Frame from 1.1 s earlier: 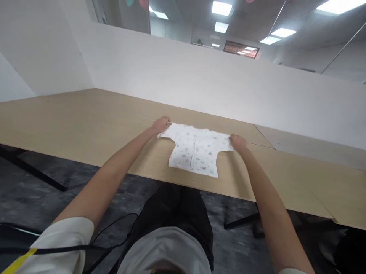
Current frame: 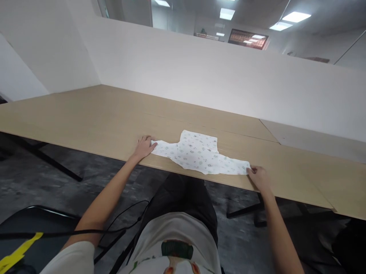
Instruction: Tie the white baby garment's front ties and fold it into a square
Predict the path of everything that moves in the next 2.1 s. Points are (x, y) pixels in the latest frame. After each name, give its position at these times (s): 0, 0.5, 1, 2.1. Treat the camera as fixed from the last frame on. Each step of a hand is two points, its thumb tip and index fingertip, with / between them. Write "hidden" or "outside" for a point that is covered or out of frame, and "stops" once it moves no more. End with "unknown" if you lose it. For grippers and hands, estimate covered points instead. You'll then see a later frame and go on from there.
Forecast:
left hand: (156, 143)/(155, 141) (156, 144)/(151, 134) (180, 141)/(176, 127) (174, 157)/(179, 157)
right hand: (249, 168)/(250, 169) (199, 152)/(199, 145) (149, 228)/(152, 224) (220, 172)/(217, 169)

